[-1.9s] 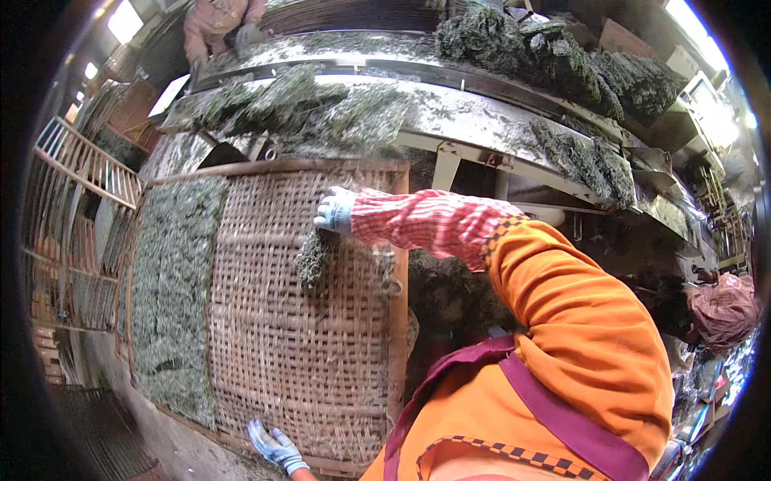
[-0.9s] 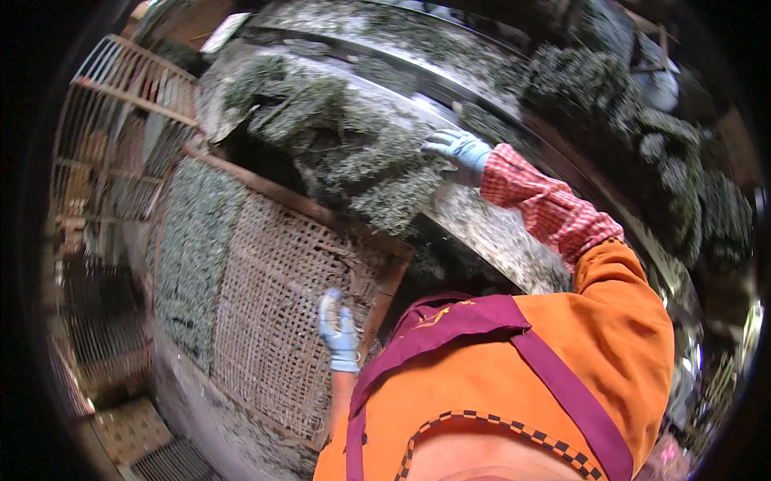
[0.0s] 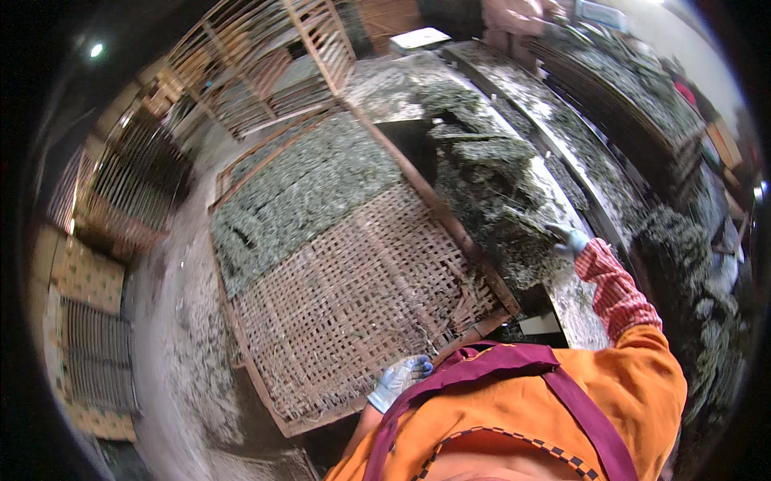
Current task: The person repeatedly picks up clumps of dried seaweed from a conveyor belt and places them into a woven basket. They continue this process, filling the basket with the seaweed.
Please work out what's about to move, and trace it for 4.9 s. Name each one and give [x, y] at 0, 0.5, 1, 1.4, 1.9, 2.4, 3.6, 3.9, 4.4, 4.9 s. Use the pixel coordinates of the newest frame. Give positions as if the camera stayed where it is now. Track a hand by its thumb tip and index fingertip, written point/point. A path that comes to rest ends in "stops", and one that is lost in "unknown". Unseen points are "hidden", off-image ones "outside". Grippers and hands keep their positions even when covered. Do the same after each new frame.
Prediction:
woven bamboo tray: [343, 259] hidden hidden hidden [348, 284] [303, 314] [307, 288] stops
dried seaweed block: [520, 225] [545, 202] [538, 147] hidden hidden hidden hidden hidden hidden hidden
dried seaweed block: hidden hidden hidden hidden hidden [351, 286] [345, 275] [338, 271] [345, 300] [393, 276]
dried seaweed clump: hidden hidden hidden hidden hidden hidden hidden hidden [517, 216] [534, 225]
right hand: [557, 251]/[548, 226] [569, 225]/[564, 216] [545, 158]/[547, 150] [449, 231]/[437, 209] [411, 194]/[407, 207] [416, 284]/[403, 279] [499, 226]/[490, 212] [359, 284]/[359, 285] [532, 240]/[526, 224] [545, 250]/[540, 236]

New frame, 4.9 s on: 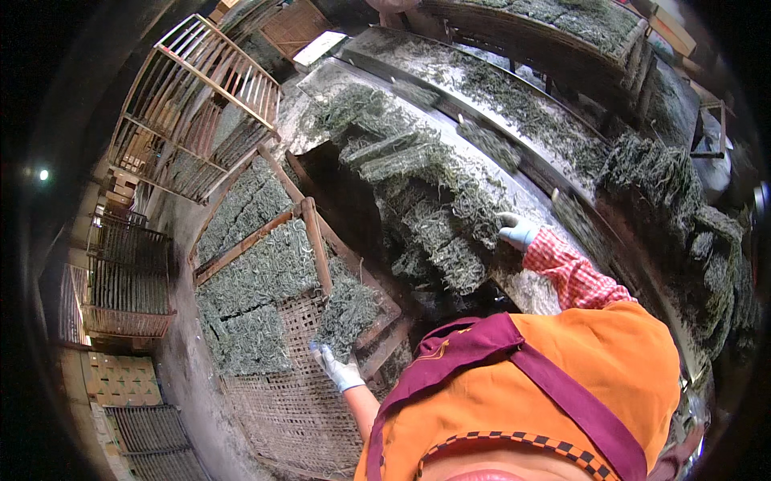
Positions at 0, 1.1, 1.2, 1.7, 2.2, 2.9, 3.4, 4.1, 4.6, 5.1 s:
woven bamboo tray: [277, 349] [277, 349] [277, 349] [277, 349] [277, 349] [277, 349] [277, 349] [277, 349] [277, 349] [290, 364]
dried seaweed block: [347, 315] [371, 320] [372, 320] [373, 318] [387, 297] [412, 240] [408, 288] [417, 289] [422, 204] [449, 116]
dried seaweed slab: [401, 165] [401, 165] [389, 166] [418, 161] [469, 118] hidden hidden hidden hidden hidden
left hand: [324, 348]/[312, 344] [340, 355]/[328, 343] [344, 355]/[332, 342] [345, 352]/[335, 339] [345, 326]/[341, 312] [384, 278]/[358, 256] [359, 302]/[355, 288] [363, 307]/[356, 295] [341, 286]/[320, 284] [345, 315]/[329, 312]
right hand: [497, 233]/[487, 219] [430, 166]/[412, 138] [431, 178]/[412, 148] [453, 160]/[449, 161] [497, 145]/[490, 141] [456, 224]/[444, 213] [512, 177]/[509, 173] [455, 103]/[451, 109] [468, 206]/[457, 200] [455, 120]/[455, 110]

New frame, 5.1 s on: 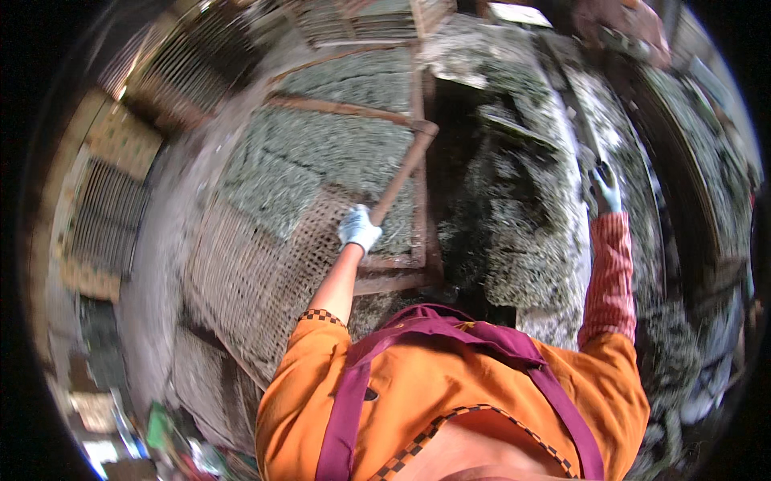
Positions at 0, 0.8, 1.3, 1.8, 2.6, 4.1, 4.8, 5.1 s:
woven bamboo tray: [295, 228] [266, 216] [280, 201] [298, 226] stops
dried seaweed block: [247, 180] [247, 180] [263, 151] [319, 162] [422, 209] [479, 191] hidden hidden
square dried seaweed sheet: hidden [278, 212] [278, 212] [278, 212] [278, 212] [278, 212] [296, 228] [277, 209]
left hand: [375, 228]/[364, 214] [285, 178]/[273, 166] [261, 163]/[251, 157] [310, 186]/[316, 182] [417, 238]/[429, 239] [352, 226]/[335, 209] [270, 229]/[255, 225] [248, 229]/[245, 226]
right hand: [592, 170]/[596, 163] [373, 217]/[368, 196] [371, 218]/[367, 197] [366, 196]/[371, 183] [567, 168]/[575, 153] [487, 230]/[486, 222] [506, 233]/[518, 228] [514, 227]/[523, 225]

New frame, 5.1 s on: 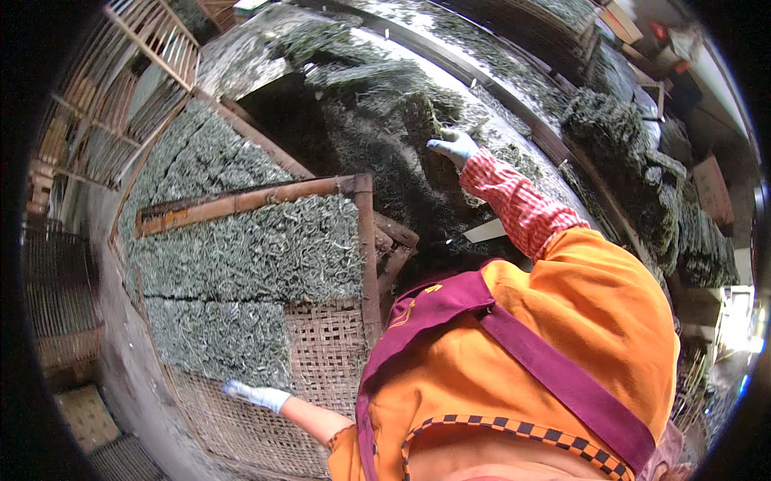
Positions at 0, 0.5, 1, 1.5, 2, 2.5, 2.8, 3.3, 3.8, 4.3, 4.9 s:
square dried seaweed sheet: [229, 340] [227, 345] [232, 353] [235, 358] [346, 168] [386, 141] [462, 156] [442, 179] [439, 171] [439, 201] [424, 209]
left hand: [231, 383]/[225, 383] [223, 382]/[207, 386] [228, 385]/[212, 399] [226, 397]/[206, 418] [331, 187]/[279, 185] [367, 165]/[326, 151] [441, 169]/[411, 143] [400, 206]/[358, 188] [407, 189]/[366, 173] [394, 202]/[355, 197] [376, 225]/[337, 218]
right hand: [427, 145]/[429, 139] [506, 107]/[508, 90] [510, 204]/[493, 167] [489, 179]/[466, 149] [424, 156]/[401, 150] [524, 108]/[517, 110] [510, 126]/[494, 120] [479, 63]/[471, 65] [474, 141]/[453, 136] [498, 99]/[493, 97] [448, 100]/[426, 97]

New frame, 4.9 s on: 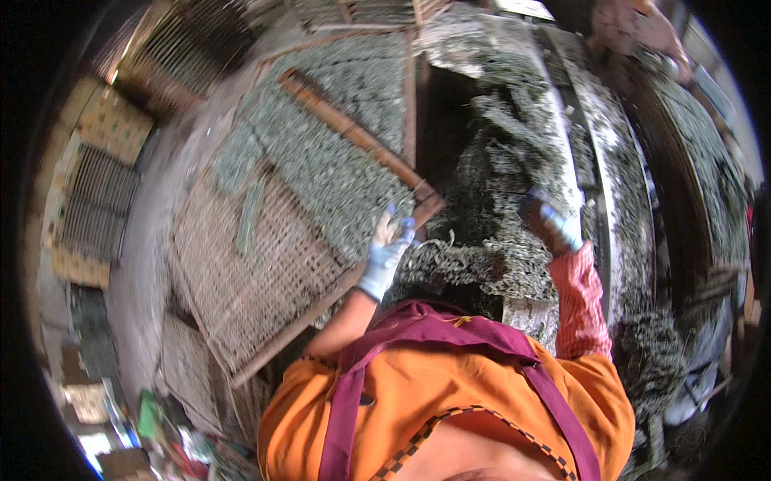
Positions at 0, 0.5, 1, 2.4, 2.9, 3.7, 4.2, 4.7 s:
square dried seaweed sheet: [452, 262] [432, 234] [575, 195] hidden hidden hidden hidden hidden
dried seaweed block: hidden hidden [328, 171] [328, 171] [324, 167] [290, 195] [403, 151] [516, 286]
left hand: [408, 235]/[393, 204] [286, 213]/[266, 204] [246, 220]/[243, 221] [336, 214]/[323, 199] [309, 180]/[285, 179] [259, 198]/[237, 190] [360, 170]/[329, 144] [503, 268]/[515, 226]
right hand: [548, 208]/[538, 191] [482, 252]/[478, 241] [585, 239]/[581, 235] [608, 202]/[618, 200] [486, 231]/[485, 215] [458, 240]/[459, 224] [547, 253]/[544, 241] [580, 322]/[593, 305]

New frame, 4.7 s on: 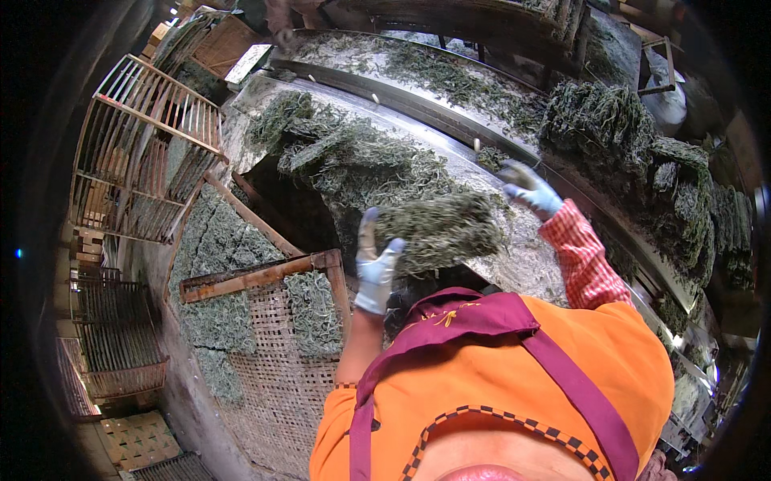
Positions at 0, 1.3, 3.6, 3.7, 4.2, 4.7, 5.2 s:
left hand: [403, 240]/[373, 210] [310, 335]/[295, 353] [331, 280]/[322, 268] [333, 288]/[327, 277] [308, 345]/[303, 336] [225, 394]/[219, 405] [210, 397]/[210, 402]
right hand: [508, 187]/[503, 164] [437, 192]/[429, 176] [406, 135]/[397, 130] [418, 102]/[411, 101] [319, 250]/[301, 249] [320, 304]/[301, 299] [319, 305]/[303, 297]

